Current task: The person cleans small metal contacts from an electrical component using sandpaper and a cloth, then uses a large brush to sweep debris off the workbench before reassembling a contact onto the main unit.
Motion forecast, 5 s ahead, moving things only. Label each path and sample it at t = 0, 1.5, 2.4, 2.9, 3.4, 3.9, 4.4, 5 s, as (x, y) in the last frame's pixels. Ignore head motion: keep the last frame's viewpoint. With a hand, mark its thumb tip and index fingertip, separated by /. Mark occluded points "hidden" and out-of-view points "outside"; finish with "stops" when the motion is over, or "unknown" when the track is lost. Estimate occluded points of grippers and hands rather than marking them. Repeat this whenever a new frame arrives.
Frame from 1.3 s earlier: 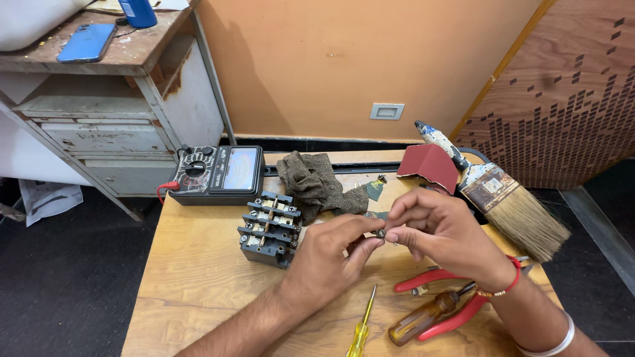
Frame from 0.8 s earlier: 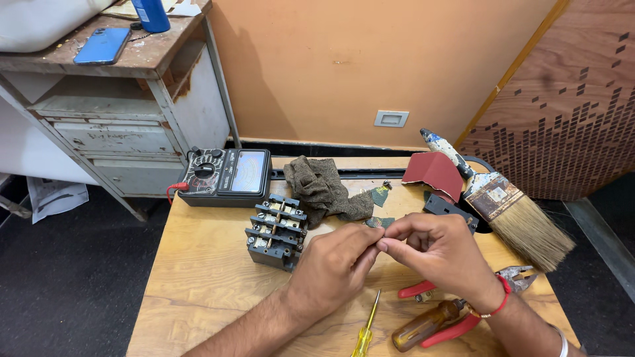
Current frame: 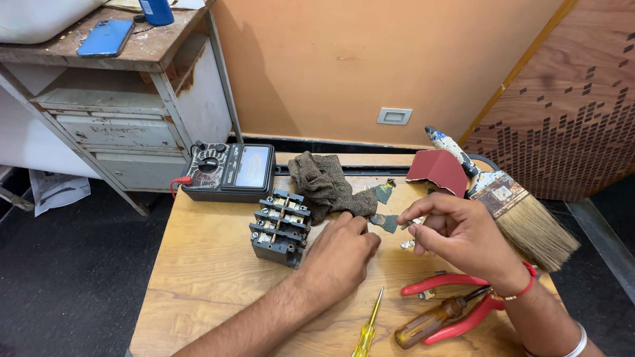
left hand: (364, 254)/(372, 249) (362, 282)/(359, 247) (355, 280)/(356, 253) (356, 279)/(356, 246) (353, 276)/(356, 244) (352, 278)/(353, 249) stops
right hand: (415, 229)/(406, 220) (374, 267)/(366, 258) (382, 265)/(366, 253) (385, 273)/(365, 264) (382, 250)/(367, 243) (377, 259)/(369, 258) (371, 262)/(368, 254) (367, 269)/(369, 263)

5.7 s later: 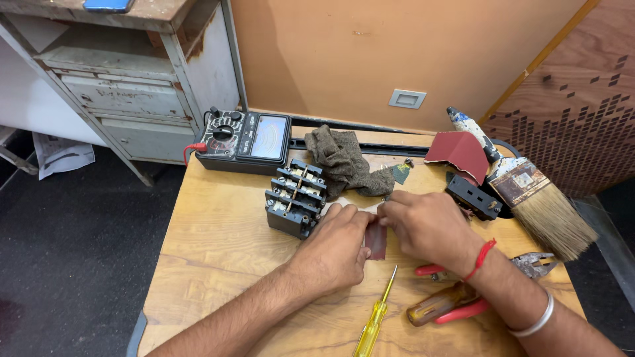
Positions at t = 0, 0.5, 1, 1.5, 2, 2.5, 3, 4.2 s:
right hand: (389, 229)/(382, 222) (389, 245)/(391, 242) (390, 232)/(399, 229) (401, 246)/(395, 238) (392, 252)/(391, 247) (382, 224)/(397, 229) (381, 239)/(393, 234) (391, 244)/(392, 236)

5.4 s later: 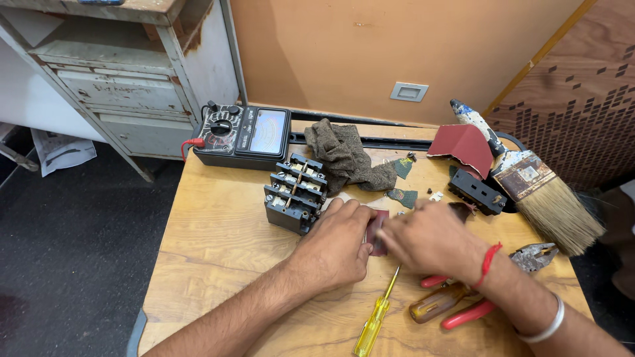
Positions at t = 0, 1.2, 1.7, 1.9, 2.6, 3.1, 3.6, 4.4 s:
small metal screw: hidden hidden hidden hidden hidden (392, 219) (397, 212) (405, 200)
right hand: (382, 236)/(398, 237) (383, 236)/(390, 231) (387, 230)/(393, 223) (382, 242)/(389, 234) (394, 233)/(395, 227) (394, 218)/(407, 224) (377, 235)/(390, 237) (412, 189)/(423, 223)

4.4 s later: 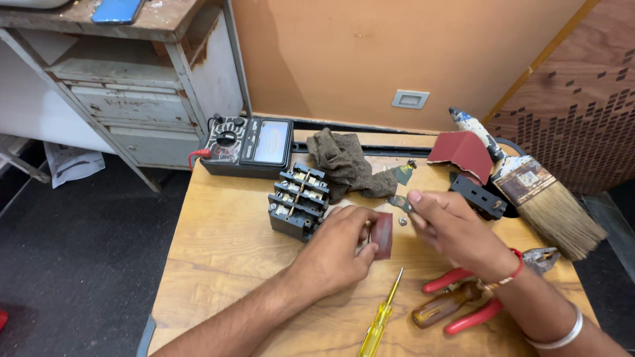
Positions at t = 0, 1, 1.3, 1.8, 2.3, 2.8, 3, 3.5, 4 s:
small metal screw: (408, 205) (398, 225) (396, 225) (391, 227) (392, 216) hidden hidden hidden hidden
left hand: (373, 246)/(377, 218) (395, 234)/(397, 215) (394, 234)/(400, 216) (368, 253)/(372, 227) (365, 256)/(367, 242) (374, 250)/(369, 242) stops
right hand: (414, 194)/(426, 228) (415, 233)/(402, 229) (410, 234)/(402, 228) (405, 240)/(409, 233) (404, 225)/(409, 216) (403, 235)/(405, 225) (400, 248)/(401, 239) (396, 241)/(397, 230) (402, 235)/(399, 223)

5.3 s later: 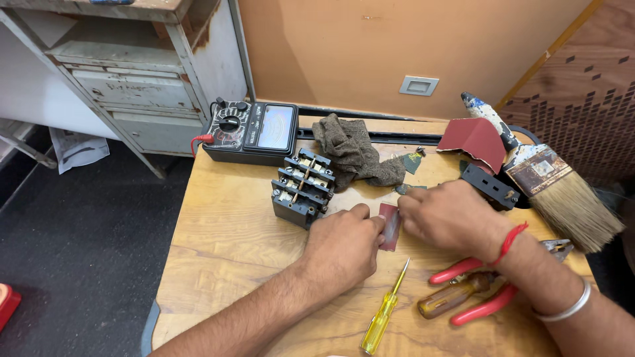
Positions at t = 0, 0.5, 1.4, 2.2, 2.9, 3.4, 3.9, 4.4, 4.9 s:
small metal screw: hidden (419, 210) (409, 228) hidden hidden (403, 205) (407, 218) (403, 218) (402, 216)
left hand: (378, 245)/(373, 236) (386, 237)/(383, 228) (403, 235)/(409, 219) (384, 240)/(382, 229) (385, 239)/(381, 231) (383, 240)/(379, 231) (402, 226)/(406, 208) stops
right hand: (406, 226)/(410, 215) (435, 211)/(444, 234) (423, 227)/(418, 249) (407, 250)/(409, 238) (409, 243)/(413, 232) (414, 211)/(416, 206) (417, 222)/(409, 232) (419, 219)/(405, 227) (413, 226)/(411, 215)

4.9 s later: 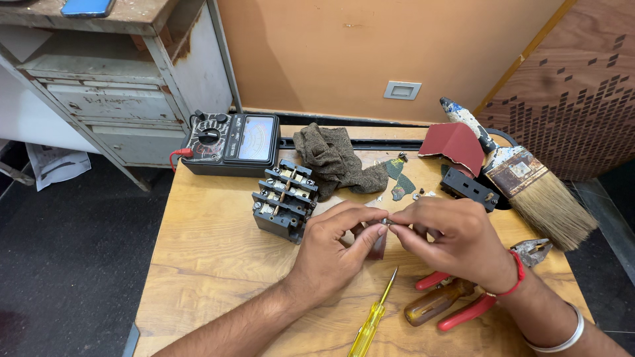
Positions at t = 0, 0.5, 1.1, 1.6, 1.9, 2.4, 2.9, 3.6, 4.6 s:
small metal screw: (386, 221) (385, 232) hidden hidden hidden (401, 211) (403, 238) (374, 217) (373, 218)
small strip of maroon sandpaper: (376, 241) (376, 241) (376, 241) (376, 241) (376, 241) (376, 241) (378, 249) (380, 258) (390, 216)
left hand: (382, 229)/(385, 213) (371, 242)/(364, 230) (370, 242)/(368, 230) (364, 250)/(365, 230) (362, 249)/(364, 229) (367, 248)/(369, 234) (400, 251)/(403, 224) (372, 227)/(372, 213) (372, 220)/(369, 214)
right hand: (397, 230)/(395, 219) (401, 242)/(401, 232) (393, 249)/(399, 238) (391, 237)/(402, 234) (384, 233)/(398, 233) (407, 207)/(419, 226) (414, 234)/(407, 251) (383, 247)/(391, 229) (403, 209)/(387, 209)

